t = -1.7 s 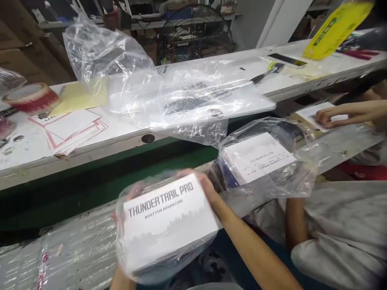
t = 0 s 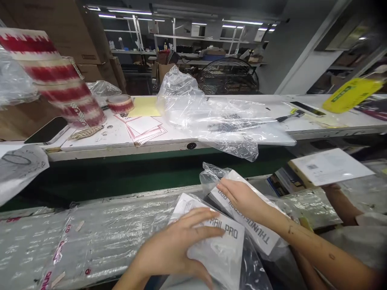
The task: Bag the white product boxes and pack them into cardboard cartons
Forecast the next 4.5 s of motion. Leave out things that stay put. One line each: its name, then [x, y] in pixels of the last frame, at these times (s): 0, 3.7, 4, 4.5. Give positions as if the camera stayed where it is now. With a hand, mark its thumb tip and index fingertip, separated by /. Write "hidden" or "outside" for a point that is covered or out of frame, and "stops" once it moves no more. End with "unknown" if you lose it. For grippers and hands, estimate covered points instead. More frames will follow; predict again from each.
bagged white Thunder Trail Pro box: [248, 211] hidden hidden outside

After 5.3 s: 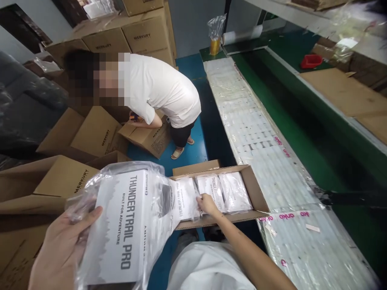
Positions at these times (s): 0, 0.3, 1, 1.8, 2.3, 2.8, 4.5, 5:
bagged white Thunder Trail Pro box: [121, 226] [151, 209] [165, 170] [165, 170] [165, 170] [165, 170] hidden hidden
bagged white Thunder Trail Pro box: [186, 199] [192, 197] [181, 167] [181, 167] [181, 167] [181, 167] hidden hidden
long open cardboard carton: [212, 196] [212, 196] [197, 197] [198, 170] [186, 178] [169, 189] hidden hidden
open Merkury cardboard carton: [48, 185] [48, 185] [48, 185] [48, 185] outside [98, 283] hidden hidden
left hand: [105, 206]/[100, 199] [137, 194]/[131, 185] [155, 199]/[155, 202] [149, 173]/[148, 175] [47, 203]/[41, 207] outside unknown
right hand: [195, 197]/[197, 201] [205, 195]/[205, 201] [254, 191]/[256, 195] unknown

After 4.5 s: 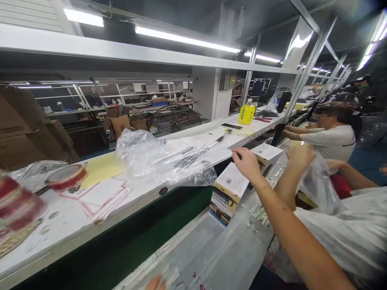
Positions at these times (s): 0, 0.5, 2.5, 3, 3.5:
white Thunder Trail Pro box: [230, 193] [230, 182] [223, 232] stops
clear plastic bag with caution print: [178, 160] [191, 155] [236, 221] outside outside
left hand: [187, 258]/[190, 240] [247, 196]/[229, 174] [224, 254]/[218, 250] outside outside
right hand: [232, 154]/[229, 153] [219, 143]/[220, 144] [275, 254]/[270, 243] outside/[249, 281] outside

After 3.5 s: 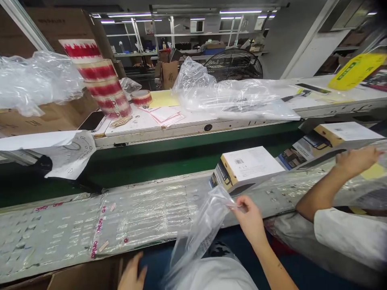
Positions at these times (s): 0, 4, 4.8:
white Thunder Trail Pro box: [247, 173] [232, 184] [169, 209]
clear plastic bag with caution print: [200, 234] [231, 176] [188, 207]
left hand: [157, 255]/[152, 241] [198, 156]/[200, 154] [159, 220]/[144, 185]
right hand: [227, 201]/[236, 207] [227, 155]/[220, 149] [231, 190]/[220, 184]

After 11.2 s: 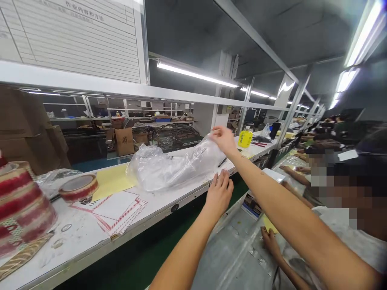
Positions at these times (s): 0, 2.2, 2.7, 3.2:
clear plastic bag with caution print: [190, 161] outside outside outside
left hand: [228, 189]/[230, 179] outside outside outside
right hand: [208, 138]/[207, 134] outside unknown

